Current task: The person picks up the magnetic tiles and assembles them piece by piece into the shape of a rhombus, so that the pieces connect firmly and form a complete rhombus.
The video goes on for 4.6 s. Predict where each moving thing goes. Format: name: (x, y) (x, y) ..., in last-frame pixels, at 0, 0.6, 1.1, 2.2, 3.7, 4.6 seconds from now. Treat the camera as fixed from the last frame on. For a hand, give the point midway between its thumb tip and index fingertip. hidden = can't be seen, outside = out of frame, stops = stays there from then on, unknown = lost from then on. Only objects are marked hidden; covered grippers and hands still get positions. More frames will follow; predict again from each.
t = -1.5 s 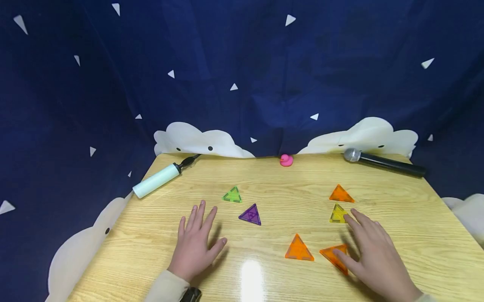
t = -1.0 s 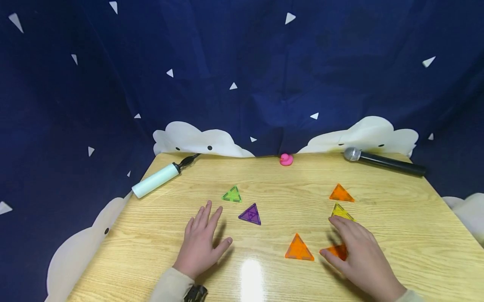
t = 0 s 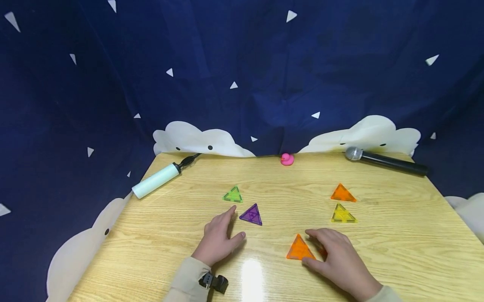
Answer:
purple triangular magnetic tile: (253, 216) (253, 216) (253, 215) (255, 216) (255, 218) (260, 226)
orange triangular magnetic tile: (300, 250) (300, 250) (300, 246) (299, 243) (296, 236) (291, 226)
left hand: (242, 219) (246, 216) (251, 216) (252, 216) (253, 218) (256, 226)
right hand: (304, 245) (304, 251) (305, 251) (303, 244) (300, 237) (296, 227)

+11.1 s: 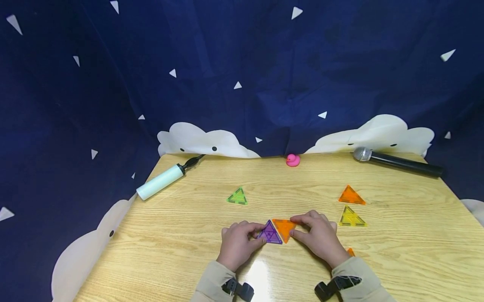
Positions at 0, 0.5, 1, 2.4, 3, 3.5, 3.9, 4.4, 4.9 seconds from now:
left hand: (267, 233) (268, 233) (268, 233) (268, 234) (268, 233) (264, 228) (260, 220) (258, 213) (255, 207)

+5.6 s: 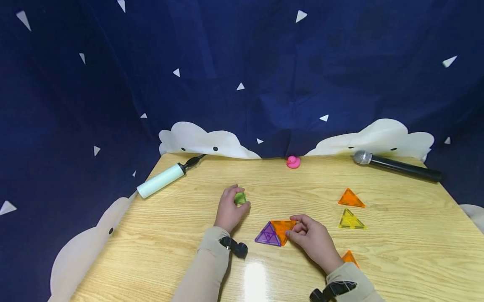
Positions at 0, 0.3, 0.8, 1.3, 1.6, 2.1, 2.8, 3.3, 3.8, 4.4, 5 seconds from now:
green triangular magnetic tile: (239, 198) (241, 199) (241, 201) (241, 209) (242, 208) (244, 210) (245, 216) (247, 219) (249, 223) stops
left hand: (249, 197) (251, 197) (252, 201) (251, 207) (247, 206) (249, 209) (250, 215) (252, 218) (253, 221) stops

